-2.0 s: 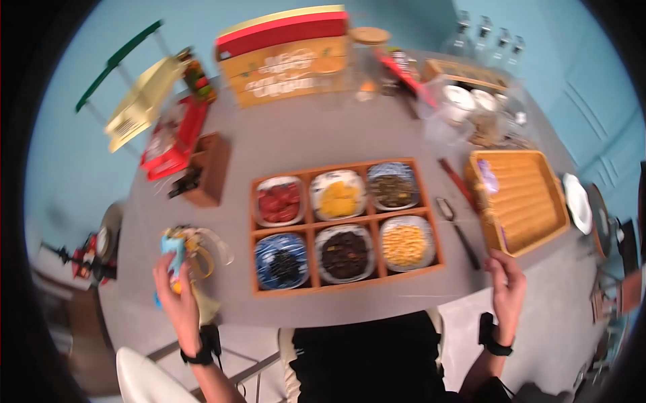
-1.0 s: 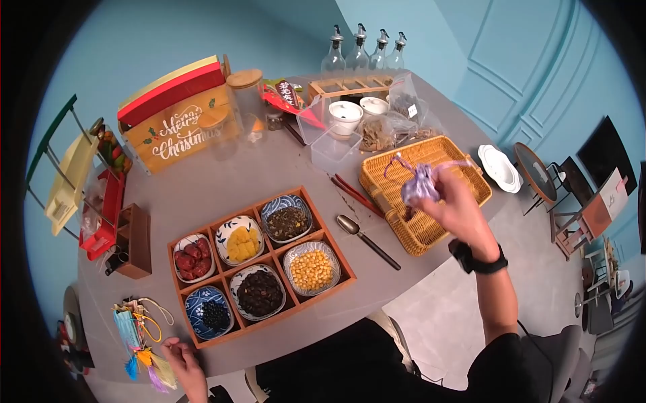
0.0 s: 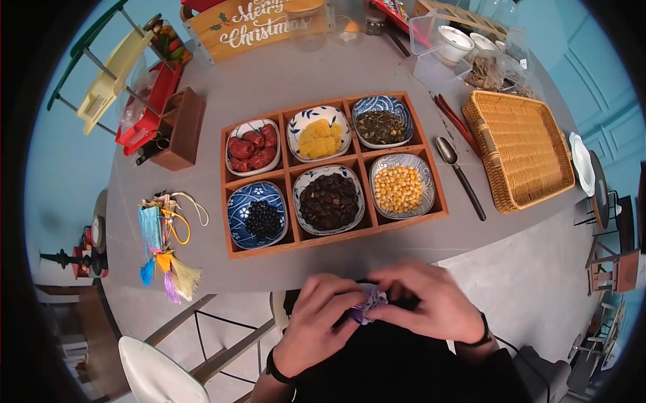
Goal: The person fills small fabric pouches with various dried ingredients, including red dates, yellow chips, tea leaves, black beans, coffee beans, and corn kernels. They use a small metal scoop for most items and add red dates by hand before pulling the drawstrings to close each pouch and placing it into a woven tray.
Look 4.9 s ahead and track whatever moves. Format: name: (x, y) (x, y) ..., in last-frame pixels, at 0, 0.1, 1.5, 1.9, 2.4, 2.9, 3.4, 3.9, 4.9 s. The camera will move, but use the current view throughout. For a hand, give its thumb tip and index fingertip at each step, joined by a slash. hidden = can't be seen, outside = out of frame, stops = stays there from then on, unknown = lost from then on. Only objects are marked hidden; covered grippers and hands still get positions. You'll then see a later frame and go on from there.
purple drawstring pouch with tassel: (368, 302) (363, 308) (358, 300) (362, 296) (348, 303) (342, 309) (338, 334) (321, 346) (239, 214)
left hand: (357, 313)/(361, 298) (352, 311)/(358, 298) (337, 304)/(336, 288) (356, 310)/(356, 295) (329, 308)/(328, 292) (345, 341)/(339, 323) (348, 371)/(336, 334) (352, 367)/(347, 318) (199, 218)/(214, 190)
right hand: (385, 299)/(389, 279) (379, 308)/(375, 293) (382, 316)/(386, 311) (380, 322)/(377, 306) (374, 334)/(377, 311) (377, 331)/(368, 317) (375, 337)/(366, 331) (368, 352)/(342, 345) (467, 195)/(476, 183)

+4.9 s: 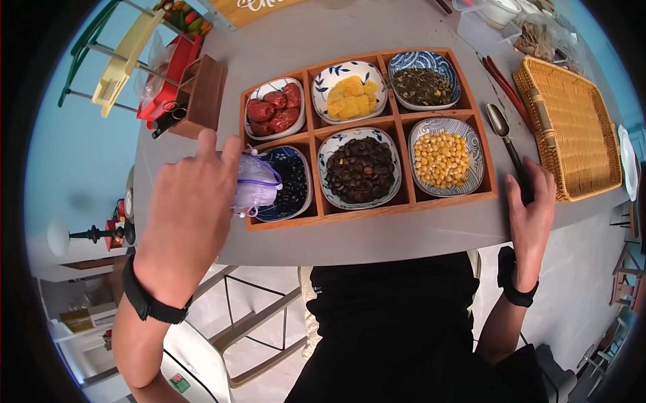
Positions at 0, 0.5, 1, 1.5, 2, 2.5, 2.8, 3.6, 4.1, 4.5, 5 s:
purple drawstring pouch with tassel: (254, 184) (245, 186) (233, 196) (227, 238) (190, 222) (316, 227) (318, 246) (154, 208) (162, 204) (176, 195) (161, 199)
small metal scoop with black handle: (510, 148) (509, 150) (510, 155) (528, 154) (514, 152) stops
left hand: (208, 191)/(223, 160) (217, 198)/(218, 165) (242, 219)/(221, 179) (253, 237)/(215, 208) (223, 232)/(213, 219) (343, 242)/(277, 216) (329, 270)/(296, 223) (133, 200)/(143, 198) (157, 204)/(148, 203) (180, 198)/(172, 186) (170, 204)/(150, 200)
right hand: (517, 176)/(528, 163) (518, 176)/(525, 167) (524, 178)/(527, 170) (533, 181)/(536, 173) (524, 178)/(533, 166) (317, 276)/(328, 223) (343, 255)/(339, 242) (544, 180)/(533, 168) (541, 185)/(531, 177) (537, 184)/(527, 177) (548, 178)/(533, 186)

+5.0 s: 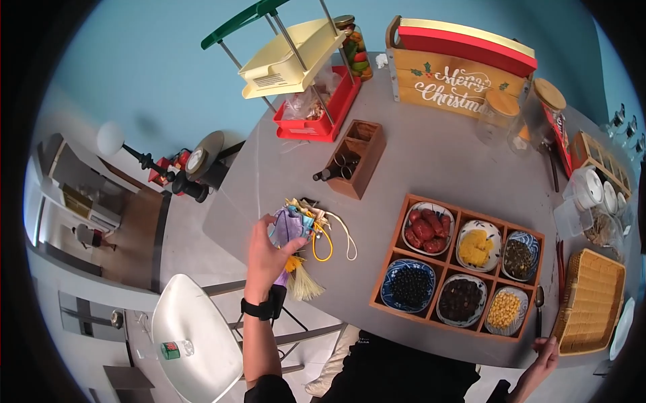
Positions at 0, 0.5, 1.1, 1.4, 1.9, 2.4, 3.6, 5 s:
purple drawstring pouch with tassel: (288, 228) (287, 223) (269, 266) (348, 333) (410, 356) (417, 358) (373, 351) (374, 351)
small metal scoop with black handle: (539, 316) (539, 316) (539, 316) (539, 316) (539, 316) (539, 316) (539, 316) (555, 342)
left hand: (297, 239)/(273, 221) (297, 225)/(284, 211) (257, 266)/(257, 259) (331, 343)/(339, 339) (382, 358)/(392, 353) (398, 398)/(424, 324) (387, 366)/(387, 329) (385, 359)/(385, 330)
right hand: (552, 338)/(542, 339) (547, 326)/(543, 322) (547, 338)/(543, 332) (427, 378)/(423, 363) (433, 374)/(432, 364) (440, 384)/(437, 375) (466, 367)/(472, 348) (559, 366)/(565, 358)

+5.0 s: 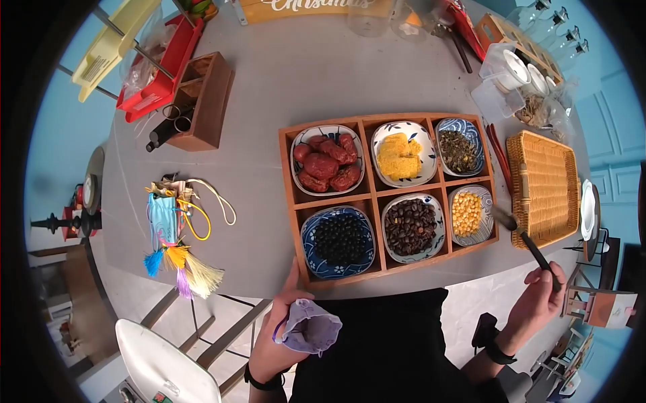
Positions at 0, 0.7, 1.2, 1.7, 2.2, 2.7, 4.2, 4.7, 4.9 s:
purple drawstring pouch with tassel: (308, 327) (368, 309) (343, 324) (313, 299) (334, 321) (354, 311) (304, 310) (353, 320) (351, 317)
small metal scoop with black handle: (528, 244) (394, 229) (379, 242) (419, 262) (404, 241) (389, 222) (409, 256) (386, 226) (383, 234)
left hand: (327, 329)/(306, 300) (346, 317)/(347, 285) (346, 323)/(329, 287) (324, 304)/(301, 269) (340, 324)/(320, 293) (336, 324)/(334, 285) (326, 316)/(297, 284) (341, 326)/(334, 295) (344, 321)/(328, 291)
right hand: (545, 272)/(548, 261) (415, 240)/(416, 223) (415, 230)/(411, 226) (483, 249)/(473, 248) (457, 247)/(453, 230) (418, 243)/(412, 227) (455, 288)/(456, 265) (410, 251)/(406, 232) (415, 241)/(407, 224)

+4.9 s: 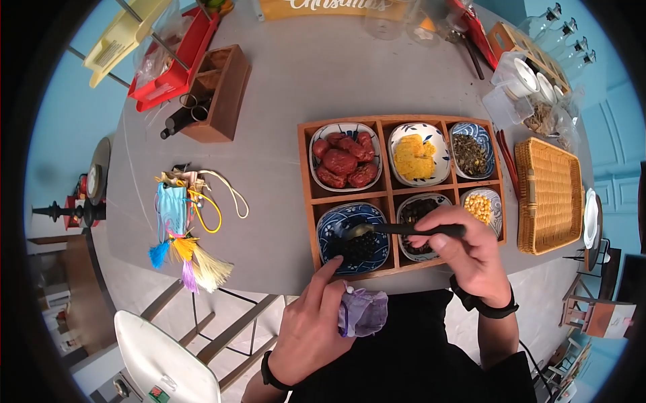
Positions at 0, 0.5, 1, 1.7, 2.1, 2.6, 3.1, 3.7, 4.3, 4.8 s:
purple drawstring pouch with tassel: (362, 312) (364, 304) (327, 318) (339, 313) (368, 314) (370, 310) (365, 310) (327, 293) (363, 306) (368, 304)
small metal scoop with black handle: (399, 230) (402, 244) (406, 238) (418, 238) (406, 246) (395, 224) (390, 240) (390, 304) (407, 256) (401, 248)
left hand: (355, 317)/(342, 286) (353, 315)/(344, 281) (353, 316)/(327, 288) (347, 313)/(327, 286) (358, 324)/(350, 291) (360, 314)/(349, 289) (361, 317)/(348, 288) (338, 298)/(314, 267) (354, 311)/(345, 283) (352, 316)/(348, 282)
right hand: (431, 237)/(423, 220) (436, 237)/(429, 231) (458, 221)/(443, 226) (454, 255)/(453, 240) (432, 258)/(430, 239) (428, 232)/(417, 217) (429, 224)/(416, 227) (452, 297)/(446, 284) (433, 266)/(429, 254) (430, 246)/(424, 237)

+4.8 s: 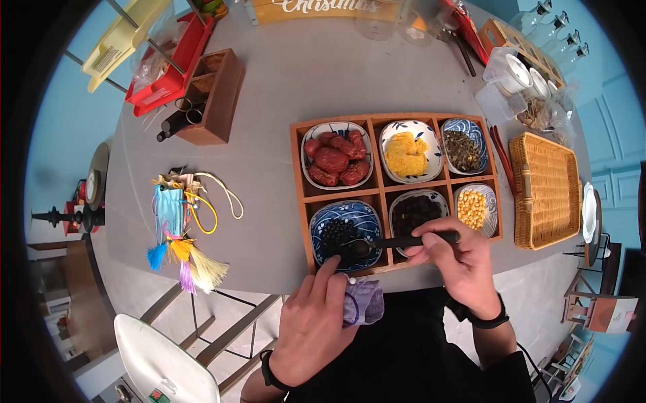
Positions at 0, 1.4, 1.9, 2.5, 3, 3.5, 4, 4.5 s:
purple drawstring pouch with tassel: (362, 302) (264, 302) (272, 294) (302, 295) (449, 254) (478, 261) (492, 291) (510, 306)
small metal scoop with black handle: (392, 243) (533, 207) (513, 200) (501, 207) (531, 230) stops
left hand: (347, 315)/(342, 280) (307, 312)/(271, 270) (310, 301)/(279, 265) (350, 299)/(313, 271) (460, 287)/(446, 231) (457, 240)/(457, 243) (479, 267)/(472, 264) (538, 267)/(530, 257)
right hand: (423, 242)/(416, 233) (545, 247)/(540, 234) (513, 233)/(508, 220) (503, 230)/(506, 222) (458, 279)/(470, 258) (494, 263)/(490, 250) (529, 270)/(530, 251) (547, 269)/(556, 240)

